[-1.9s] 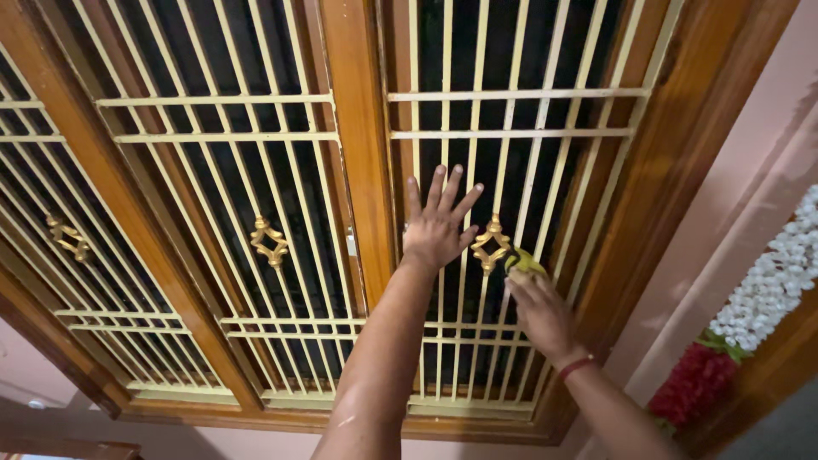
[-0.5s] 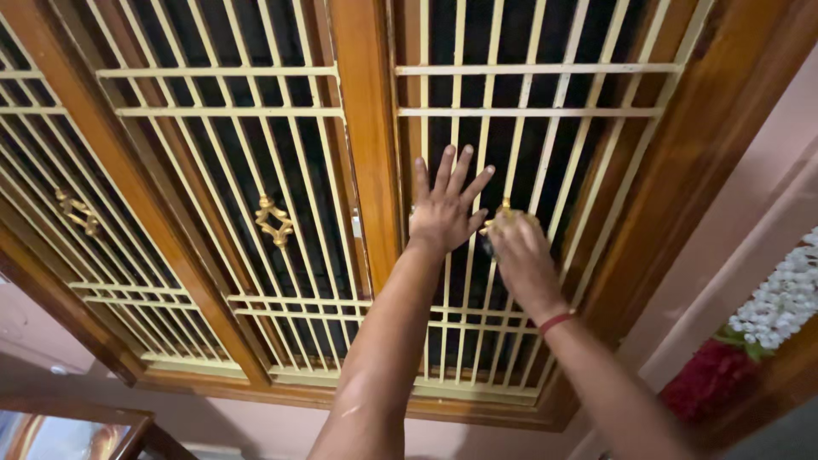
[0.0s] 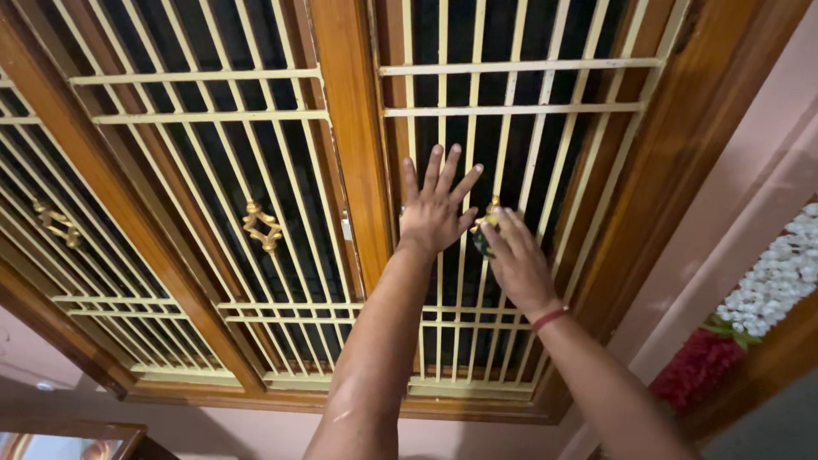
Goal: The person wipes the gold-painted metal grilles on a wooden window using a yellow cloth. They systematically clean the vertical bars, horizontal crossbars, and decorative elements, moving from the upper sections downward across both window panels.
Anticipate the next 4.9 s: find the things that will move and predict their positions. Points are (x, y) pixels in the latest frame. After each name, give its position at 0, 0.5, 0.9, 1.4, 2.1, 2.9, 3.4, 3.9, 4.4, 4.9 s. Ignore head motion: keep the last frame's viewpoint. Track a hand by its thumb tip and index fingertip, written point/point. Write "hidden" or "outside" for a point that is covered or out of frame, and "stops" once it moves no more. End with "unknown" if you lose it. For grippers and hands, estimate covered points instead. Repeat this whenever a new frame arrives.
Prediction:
yellow and black cloth: (489, 230) (502, 243) (502, 251) (498, 207) (486, 306) (454, 309) (425, 179) (425, 297) (445, 182) (443, 199)
left hand: (476, 213)/(479, 165) (476, 212)/(478, 165) (474, 212)/(478, 166) (470, 214)/(478, 166) (475, 241)/(475, 196) (417, 286)/(433, 253) (381, 265)/(394, 228) (378, 273)/(397, 237) (401, 215)/(415, 184) (413, 185)/(420, 145)
right hand: (488, 250)/(481, 227) (509, 251)/(502, 232) (502, 277)/(490, 258) (503, 230)/(498, 203) (496, 328)/(466, 311) (453, 327)/(439, 313) (428, 215)/(403, 194) (424, 306)/(411, 293) (433, 216)/(422, 193) (430, 229)/(433, 220)

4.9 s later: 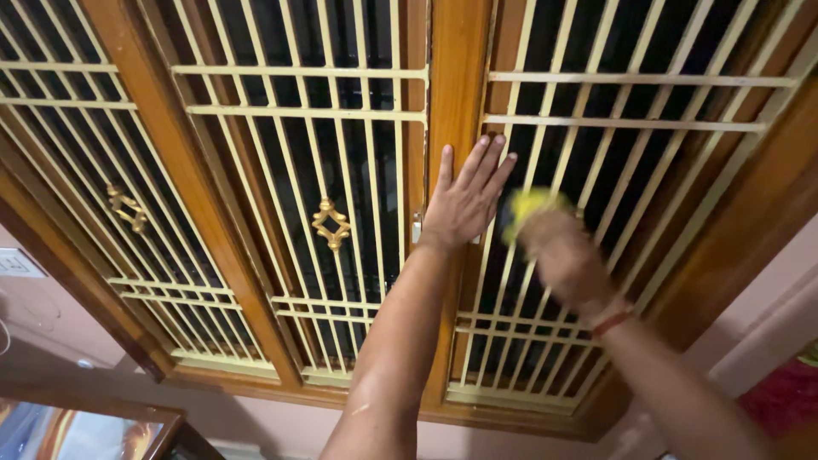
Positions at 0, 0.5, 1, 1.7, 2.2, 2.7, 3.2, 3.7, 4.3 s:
yellow and black cloth: (534, 211) (552, 221) (570, 171) (575, 215) (606, 179) (649, 153) (682, 157) (697, 174) (650, 266)
left hand: (499, 193)/(512, 154) (498, 193)/(515, 154) (497, 193)/(513, 156) (498, 196)/(512, 158) (496, 194)/(510, 158) (497, 192)/(511, 156) (500, 196)/(521, 159) (518, 195)/(515, 150) (522, 189)/(517, 147)
right hand: (518, 241)/(521, 232) (535, 255)/(524, 240) (545, 189)/(549, 175) (563, 225)/(562, 208) (587, 192)/(580, 173) (616, 185)/(615, 156) (673, 192)/(657, 166) (683, 216)/(673, 182) (632, 283)/(629, 262)

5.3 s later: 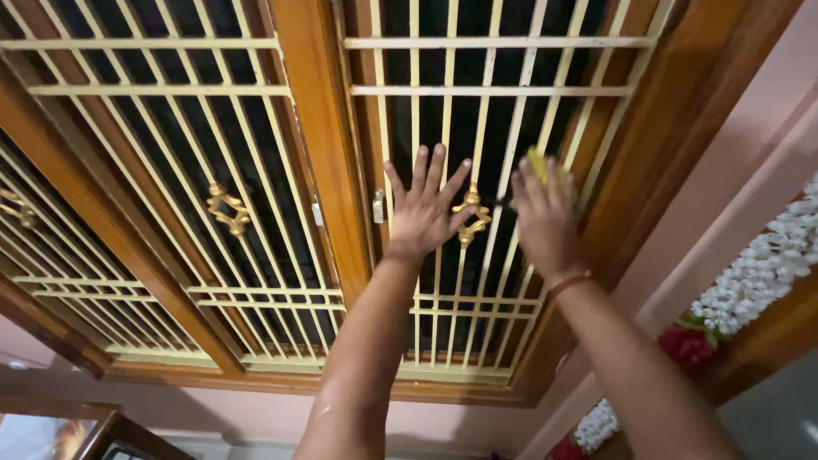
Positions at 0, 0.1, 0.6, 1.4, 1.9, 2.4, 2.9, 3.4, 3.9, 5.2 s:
yellow and black cloth: (538, 169) (536, 206) (537, 235) (512, 301) (543, 181) (524, 246) (530, 185) (517, 193) (509, 205) (507, 238)
right hand: (531, 195)/(512, 169) (524, 232)/(510, 206) (534, 263)/(520, 236) (530, 323)/(504, 294) (514, 201)/(501, 167) (524, 265)/(493, 231) (513, 214)/(495, 187) (520, 202)/(505, 176) (517, 204)/(498, 180) (512, 234)/(492, 213)

